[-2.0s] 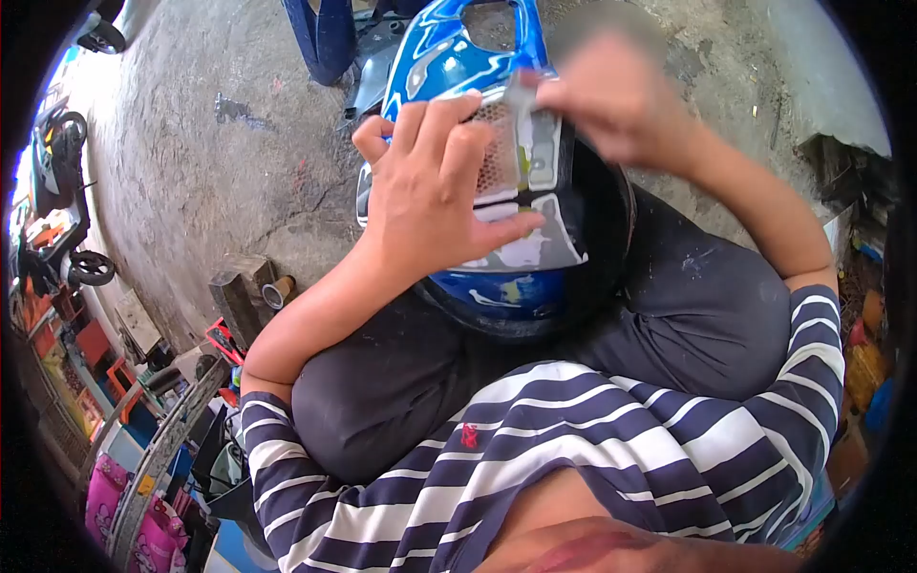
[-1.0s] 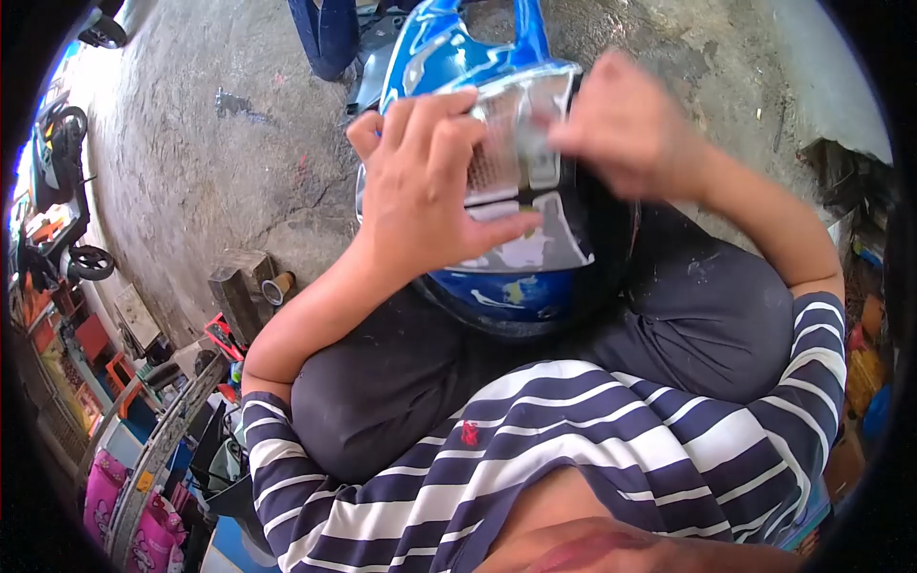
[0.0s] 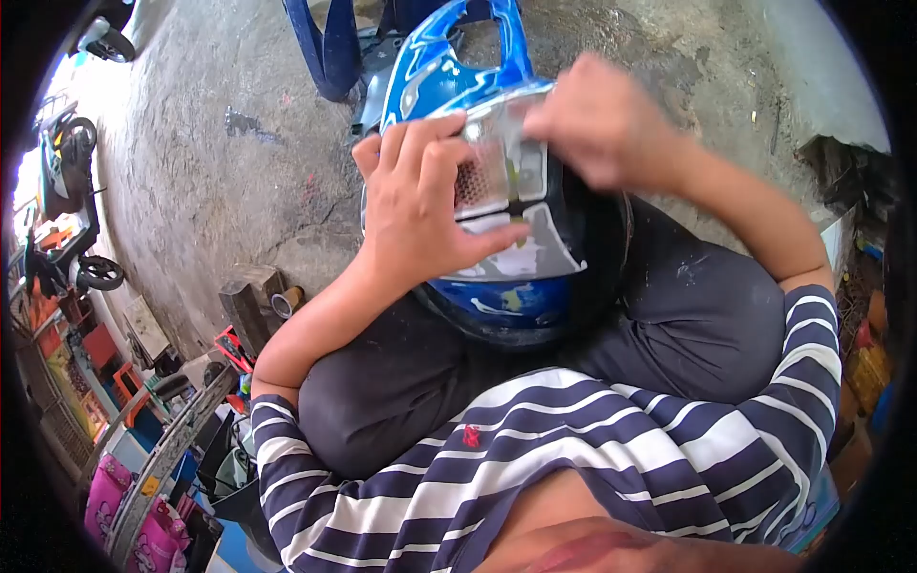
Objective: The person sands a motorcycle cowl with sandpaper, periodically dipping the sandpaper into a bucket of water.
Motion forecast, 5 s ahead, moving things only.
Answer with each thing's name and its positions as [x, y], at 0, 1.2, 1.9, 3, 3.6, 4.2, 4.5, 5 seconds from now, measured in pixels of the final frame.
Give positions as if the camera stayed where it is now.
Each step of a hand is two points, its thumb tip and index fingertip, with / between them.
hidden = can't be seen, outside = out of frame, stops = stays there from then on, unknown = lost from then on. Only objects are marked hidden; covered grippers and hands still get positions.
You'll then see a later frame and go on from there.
blue and gray motorcycle cowl: [484, 179] [486, 180] [483, 176] [481, 165] [484, 160] [472, 147] [438, 133] [437, 140]
folded piece of sandpaper: [513, 122] [494, 135] [511, 120] [495, 112] [522, 67] [565, 53] [510, 128] [535, 131]
left hand: [512, 224]/[467, 150] [515, 226]/[472, 153] [515, 225]/[470, 150] [519, 199]/[461, 132] [520, 201]/[465, 133] [512, 187]/[447, 123] [456, 138]/[391, 99] [406, 83]/[360, 34]
right hand: [546, 144]/[532, 136] [538, 134]/[514, 130] [547, 127]/[529, 121] [518, 132]/[511, 121] [539, 99]/[535, 86] [569, 74]/[551, 61] [536, 134]/[515, 141] [560, 124]/[544, 128]

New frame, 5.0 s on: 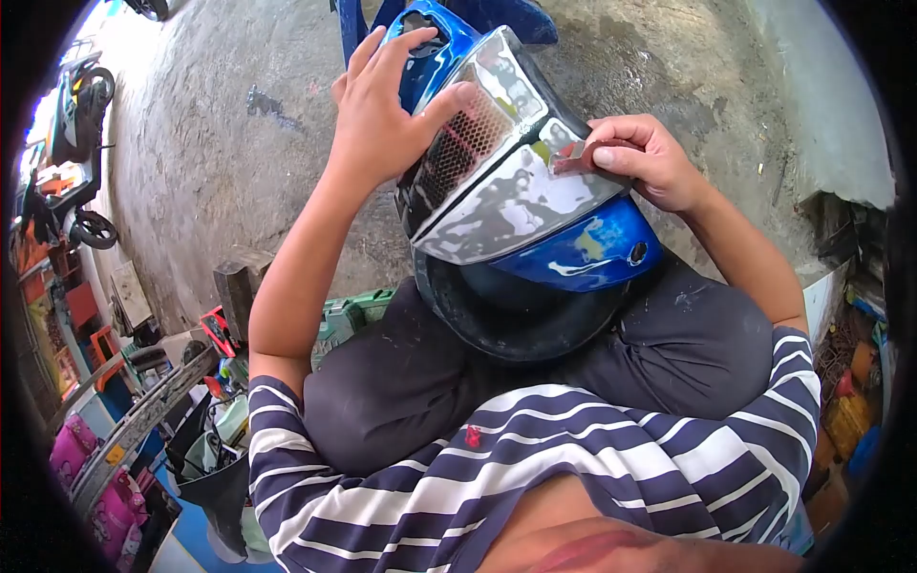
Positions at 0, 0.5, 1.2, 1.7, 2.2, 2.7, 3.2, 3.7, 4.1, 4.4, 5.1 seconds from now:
blue and gray motorcycle cowl: [480, 150] [523, 194] [597, 219] [588, 234] [517, 234] [516, 189] [514, 179] [542, 162] [596, 219] [584, 217] [543, 219]
folded piece of sandpaper: [572, 158] [638, 145] [675, 156] [646, 152] [599, 87] [607, 40] [608, 33] [609, 27] [621, 36] [594, 94] [641, 51]
left hand: [459, 91]/[421, 35] [483, 164]/[424, 96] [538, 254]/[516, 158] [554, 227]/[534, 128] [475, 223]/[453, 127] [482, 203]/[444, 70] [488, 200]/[428, 53] [520, 180]/[463, 46] [563, 226]/[529, 122] [546, 225]/[508, 121] [494, 238]/[484, 83]
right hand: [596, 155]/[580, 156] [662, 135]/[646, 139] [687, 137]/[677, 150] [654, 144]/[640, 147] [616, 90]/[605, 89] [582, 3]/[572, 6] [564, 4]/[554, 6] [611, 23]/[601, 26] [628, 55]/[621, 43] [600, 111]/[595, 105] [645, 36]/[632, 33]

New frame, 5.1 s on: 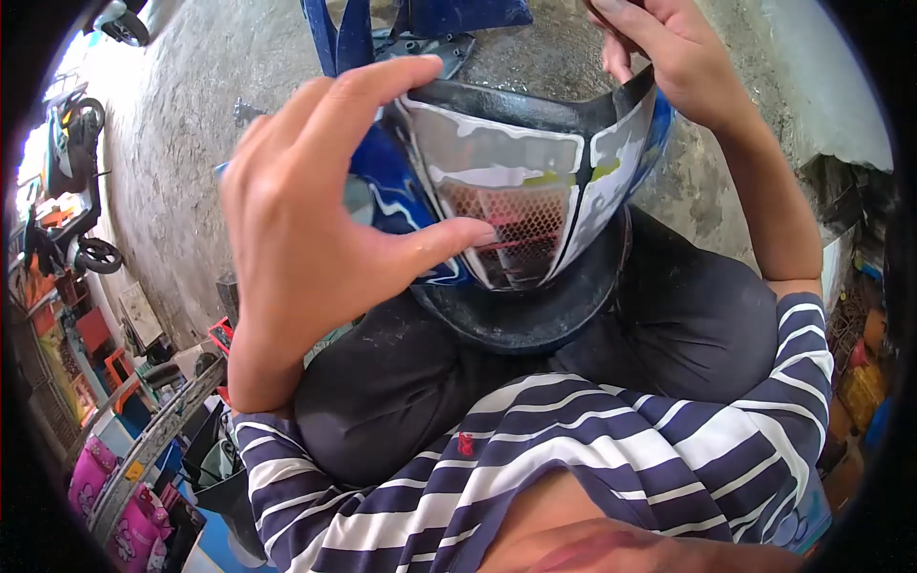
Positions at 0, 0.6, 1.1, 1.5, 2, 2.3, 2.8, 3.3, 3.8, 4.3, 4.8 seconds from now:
blue and gray motorcycle cowl: [502, 198] [497, 126] [500, 107] [483, 107] [471, 111] [469, 111] [478, 115] [486, 115] [492, 110] stops
folded piece of sandpaper: [596, 11] [549, 21] [509, 32] [476, 44] [470, 48] [474, 75] [487, 70] [494, 61] [495, 47] stops
left hand: [450, 222]/[413, 66] [447, 155]/[446, 28] [463, 121]/[428, 20] [487, 121]/[451, 9] [474, 133]/[426, 25] [476, 132]/[429, 26] [479, 134]/[439, 27] [482, 141]/[451, 33] [481, 144]/[444, 34] [480, 143]/[439, 36] [484, 140]/[437, 30]
right hand: outside outside outside [511, 86]/[499, 64] [514, 97]/[501, 70] [516, 108]/[502, 87] [529, 104]/[513, 78] [532, 107]/[520, 80] [536, 101]/[522, 76] [532, 94]/[519, 67] [531, 97]/[518, 70]

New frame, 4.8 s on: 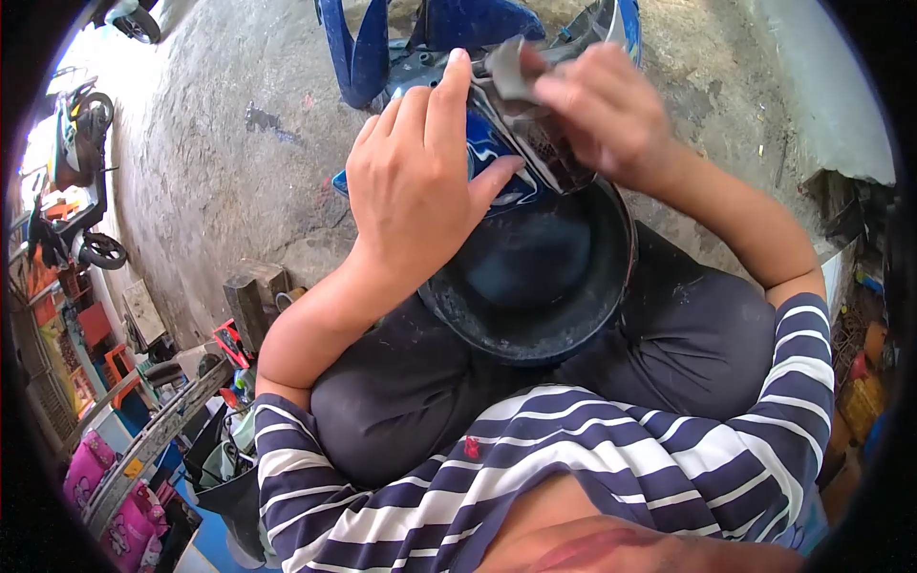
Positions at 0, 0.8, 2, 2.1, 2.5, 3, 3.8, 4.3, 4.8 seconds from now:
blue and gray motorcycle cowl: [513, 132] [509, 139] [518, 138] [531, 106] [521, 138] [521, 141] [527, 151] stops
folded piece of sandpaper: [514, 69] [502, 103] [519, 81] [508, 134] [519, 79] [512, 77] [511, 114] [516, 122] [514, 121]
right hand: [550, 122]/[540, 97] [546, 131]/[532, 107] [566, 112]/[550, 92] [554, 148]/[540, 135] [558, 117]/[545, 96] [557, 127]/[538, 101] [544, 150]/[530, 132] [556, 153]/[542, 135] [563, 133]/[546, 124]

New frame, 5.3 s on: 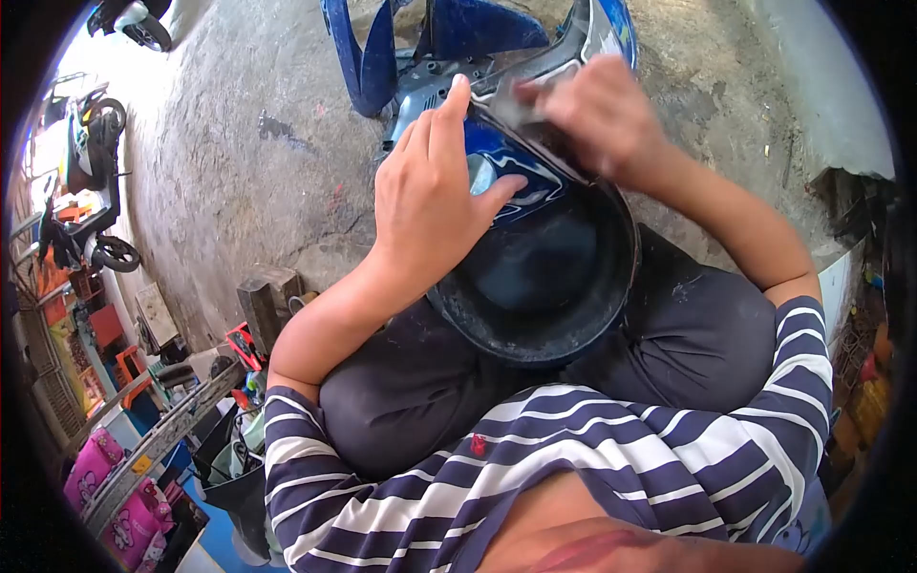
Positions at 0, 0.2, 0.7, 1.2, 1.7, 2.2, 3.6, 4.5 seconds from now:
blue and gray motorcycle cowl: [521, 146] [527, 151] [521, 146] [524, 144] [522, 142] [488, 148] [524, 571] [499, 302]
folded piece of sandpaper: [514, 100] [510, 120] [518, 99] [522, 87] [525, 74] [657, 26] [690, 514] [625, 230]
left hand: [506, 178]/[463, 79] [507, 177]/[466, 77] [506, 178]/[461, 77] [510, 178]/[468, 78] [510, 183]/[463, 85] [406, 138]/[324, 42] outside [503, 283]/[528, 160]
right hand: [556, 126]/[541, 105] [555, 135]/[540, 120] [562, 119]/[547, 105] [560, 118]/[543, 98] [562, 107]/[547, 88] [656, 43]/[645, 20] [668, 512]/[674, 519] [631, 247]/[622, 230]

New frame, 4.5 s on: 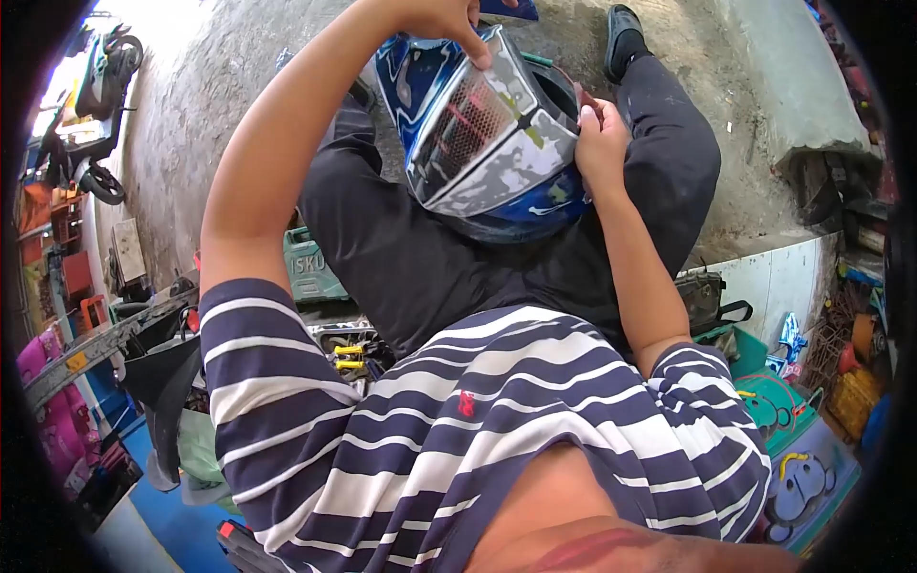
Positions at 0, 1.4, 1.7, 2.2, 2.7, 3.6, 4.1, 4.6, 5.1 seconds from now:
blue and gray motorcycle cowl: [473, 132] [495, 132] [502, 137] [499, 137] [496, 136] [498, 139] [494, 140] stops
folded piece of sandpaper: [580, 97] [580, 95] [526, 71] [534, 59] [532, 61] [521, 68] [514, 73] [528, 64] [511, 77]
left hand: [480, 66]/[503, 7] [527, 116]/[500, 49] [525, 123]/[508, 57] unknown
right hand: [586, 108]/[578, 102] [582, 116]/[578, 108] [545, 82]/[540, 71] [547, 80]/[541, 66] [534, 70]/[529, 57] [538, 92]/[533, 83] [532, 84]/[527, 76] [542, 75]/[536, 65] [532, 89]/[522, 80]

